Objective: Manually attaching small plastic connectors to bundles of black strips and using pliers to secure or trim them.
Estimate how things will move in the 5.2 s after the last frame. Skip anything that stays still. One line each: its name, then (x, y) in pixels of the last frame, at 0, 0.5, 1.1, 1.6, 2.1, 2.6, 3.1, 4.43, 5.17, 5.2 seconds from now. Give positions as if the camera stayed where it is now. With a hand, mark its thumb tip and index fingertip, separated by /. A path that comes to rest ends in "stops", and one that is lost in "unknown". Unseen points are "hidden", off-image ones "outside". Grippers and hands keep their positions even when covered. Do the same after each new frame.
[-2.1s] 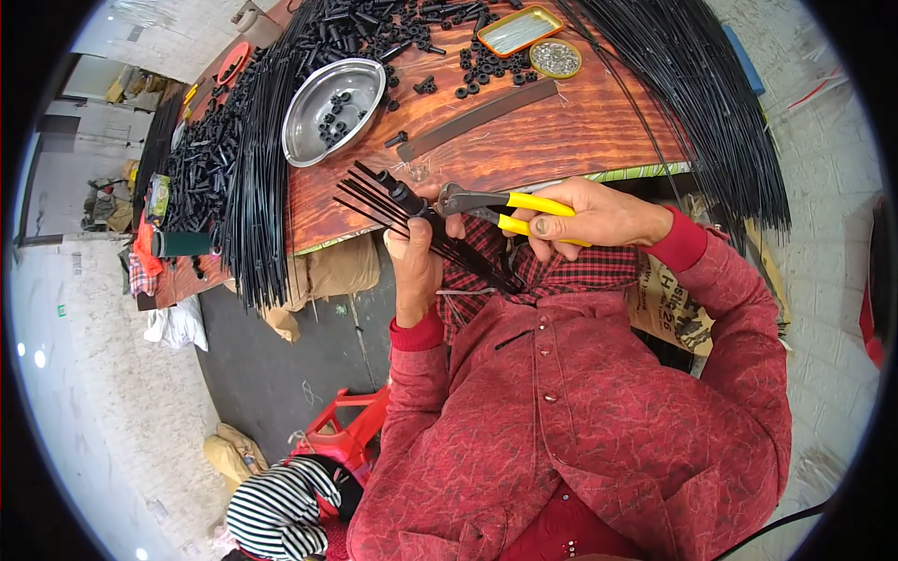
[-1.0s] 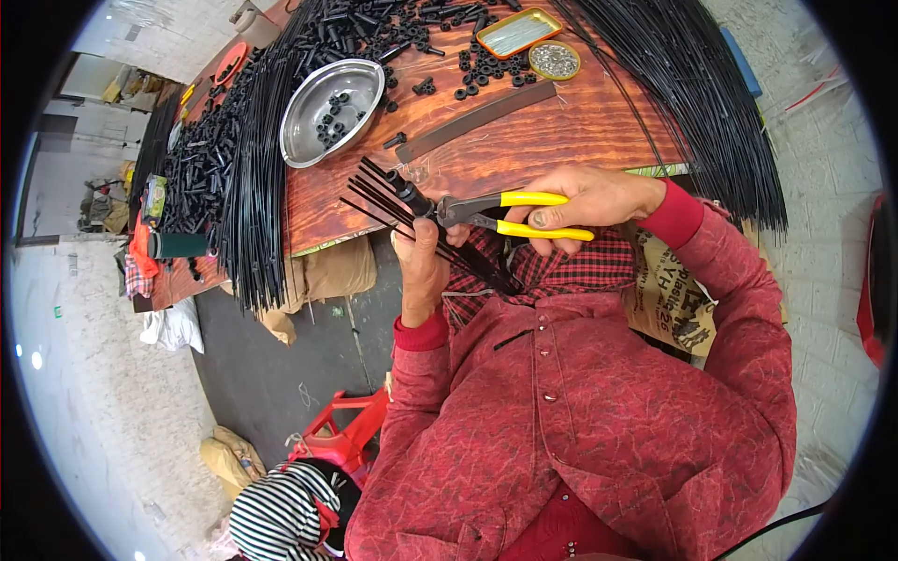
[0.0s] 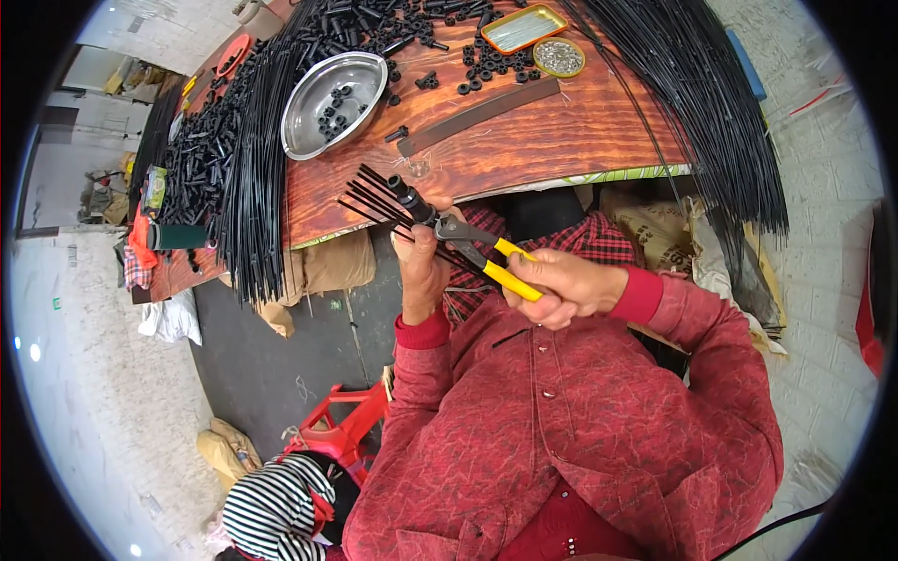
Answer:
yellow-handled pliers: (494, 258) (538, 187) (547, 49) (553, 58) (564, 56) (562, 52) (569, 47) (499, 169) (485, 192) (485, 192)
bundle of black umbrella ribs with connector: (446, 245) (445, 232) (441, 233) (457, 225) (447, 189) (434, 199) (450, 230) stops
left hand: (422, 231)/(438, 198) (415, 214)/(434, 183) (410, 212)/(428, 183) (433, 199)/(448, 176) (449, 176)/(466, 174) (439, 185)/(453, 169) (426, 199)/(445, 177) (461, 195)/(449, 176) stops
right hand: (514, 252)/(516, 304) (530, 209)/(526, 222) (558, 59)/(563, 55) (559, 68)/(561, 59) (561, 61)/(552, 44) (562, 59)/(552, 40) (556, 57)/(560, 57) (469, 189)/(483, 185) (479, 197)/(481, 180) (479, 197)/(481, 180)

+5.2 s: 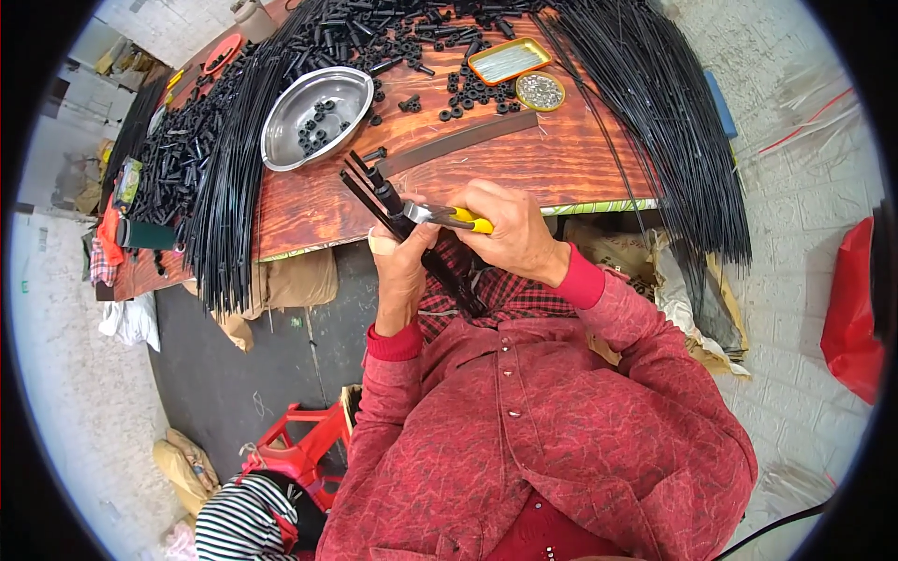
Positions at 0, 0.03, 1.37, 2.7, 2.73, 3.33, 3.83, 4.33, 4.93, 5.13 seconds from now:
yellow-handled pliers: (460, 219) (460, 219) (466, 186) (468, 190) (473, 196) (490, 221) (488, 220) (500, 208) (499, 220) (500, 218)
left hand: (436, 217)/(422, 201) (435, 217)/(422, 202) (429, 221)/(427, 192) (424, 224)/(429, 193) (422, 223)/(428, 191) (416, 221)/(428, 196) (409, 217)/(428, 194) (432, 206)/(442, 185) (420, 212)/(439, 193) (421, 213)/(441, 193)
right hand: (454, 224)/(458, 207) (454, 223)/(458, 207) (441, 205)/(434, 204) (452, 207)/(456, 219) (460, 210)/(465, 225) (487, 240)/(485, 239) (486, 236)/(493, 247) (509, 213)/(515, 206) (491, 232)/(495, 245) (494, 229)/(496, 244)

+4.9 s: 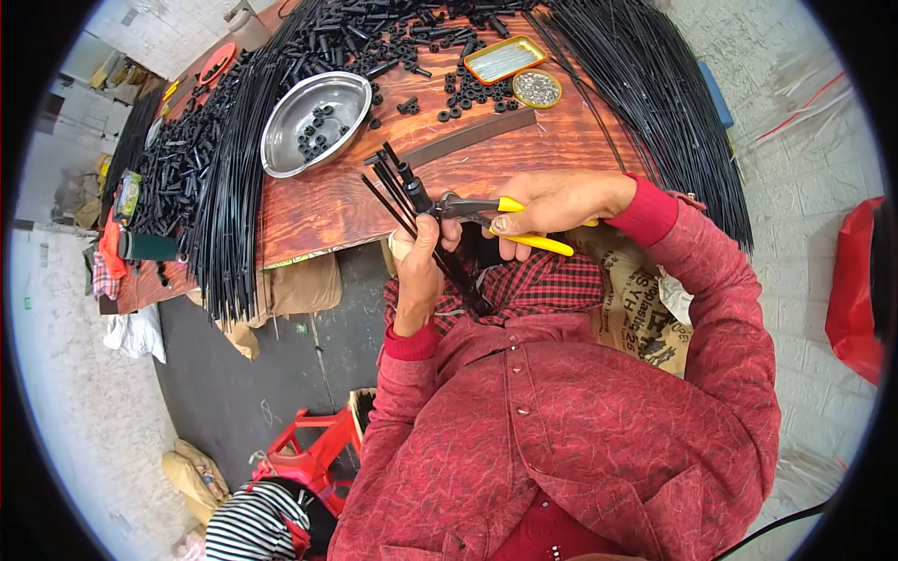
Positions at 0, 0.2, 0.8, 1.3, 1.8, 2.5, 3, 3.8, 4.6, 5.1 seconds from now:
yellow-handled pliers: (502, 217) (503, 215) (505, 216) (489, 207) (491, 205) (483, 211) (493, 222) (491, 223) (472, 221) (465, 217)
left hand: (424, 213)/(441, 193) (424, 213)/(444, 193) (426, 211)/(445, 219) (420, 205)/(433, 184) (391, 210)/(422, 189) (403, 212)/(433, 195) (394, 212)/(428, 196) (440, 231)/(423, 191) (440, 228)/(428, 200) (432, 235)/(420, 200)
right hand: (494, 230)/(499, 243) (497, 226)/(500, 241) (499, 226)/(504, 238) (494, 207)/(498, 195) (485, 220)/(493, 203) (483, 222)/(496, 206) (482, 230)/(494, 245) (486, 231)/(498, 243) (474, 237)/(490, 227) (474, 224)/(477, 208)

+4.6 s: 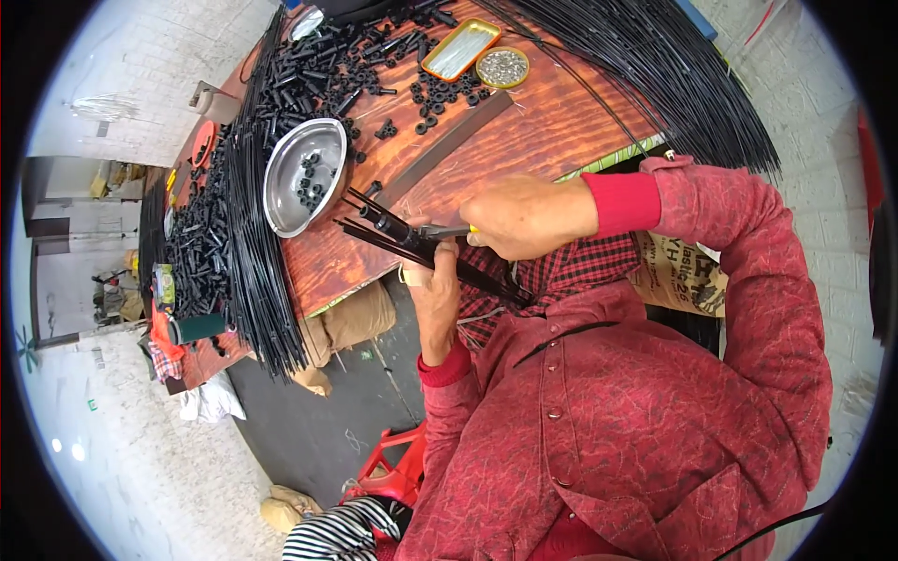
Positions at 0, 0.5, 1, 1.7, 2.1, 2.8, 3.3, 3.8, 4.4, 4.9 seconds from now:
yellow-handled pliers: (474, 229) (467, 226) (484, 242) (475, 243) (476, 242) (483, 237) (484, 242) (482, 250) stops
bundle of black umbrella ribs with connector: (455, 266) (446, 271) (442, 276) stops
left hand: (447, 243)/(427, 220) (442, 252)/(421, 222) (441, 256)/(420, 230) (444, 258)/(422, 236) (443, 257)/(425, 235) (448, 255)/(424, 228) (455, 260)/(432, 232) (448, 271)/(422, 235) (450, 271)/(428, 234) (441, 279)/(425, 233)
right hand: (480, 244)/(495, 228) (478, 230)/(477, 213) (477, 255)/(494, 257) (476, 262)/(487, 252) (479, 256)/(489, 245) (486, 259)/(497, 247) (487, 258)/(497, 241) (480, 266)/(502, 267) (482, 262)/(494, 250) (484, 260)/(495, 257)

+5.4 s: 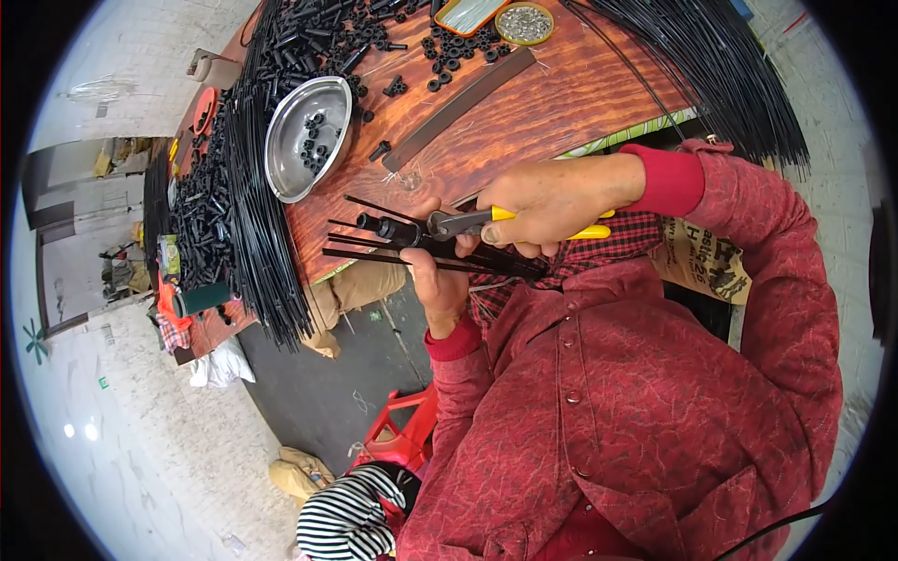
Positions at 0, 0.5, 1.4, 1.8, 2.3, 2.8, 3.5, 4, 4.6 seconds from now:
yellow-handled pliers: (500, 220) (499, 229) (486, 231) (493, 226) (503, 216) (540, 142) (528, 122) (527, 115) (530, 113)
bundle of black umbrella ribs with connector: (455, 250) (451, 256) (448, 254) (451, 254) (460, 243) (451, 239) (458, 265) (472, 310) (433, 370)
left hand: (397, 254)/(426, 196) (405, 254)/(428, 201) (394, 247)/(420, 200) (386, 252)/(421, 195) (404, 234)/(442, 187) (419, 216)/(430, 185) (459, 245)/(466, 238) (474, 292)/(477, 285) (427, 358)/(434, 342)
right hand: (494, 238)/(488, 246) (493, 246)/(496, 254) (478, 247)/(481, 240) (488, 244)/(491, 245) (505, 235)/(493, 237) (533, 156)/(531, 139) (529, 129)/(519, 106) (534, 114)/(524, 93) (534, 112)/(524, 94)

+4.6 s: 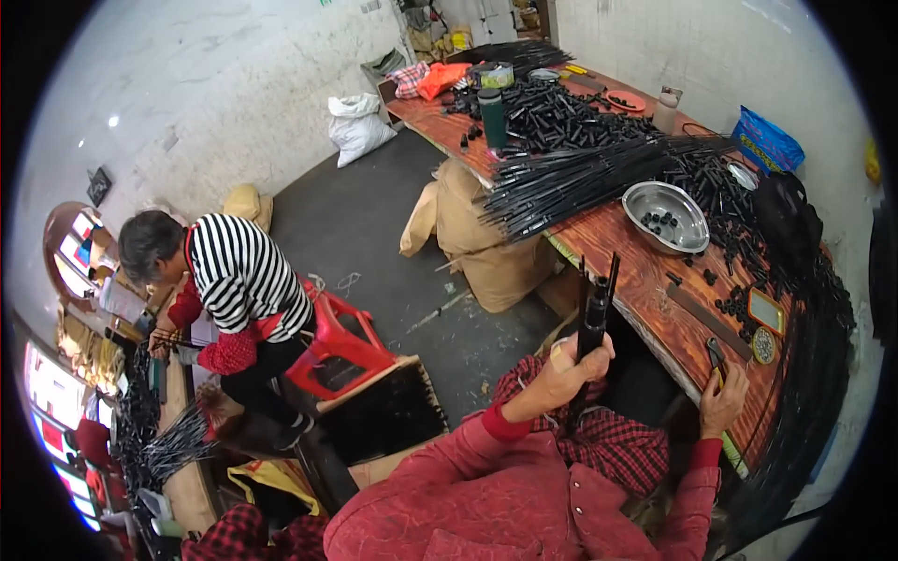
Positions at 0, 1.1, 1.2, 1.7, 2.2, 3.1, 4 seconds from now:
bundle of black umbrella ribs with connector: (584, 362) (583, 334) (545, 327) (489, 337) (501, 343) (622, 406) (664, 412)
left hand: (605, 354)/(608, 356) (596, 306)/(595, 317) (534, 273)/(538, 292) (412, 247)/(429, 263) (439, 255)/(459, 267) (520, 306)/(522, 317) (580, 419)/(593, 426)
right hand: (721, 372)/(731, 361) (724, 377)/(735, 363) (721, 372)/(732, 355) (612, 412)/(614, 406) (597, 418)/(596, 414) (654, 425)/(656, 399) (694, 369)/(670, 374)

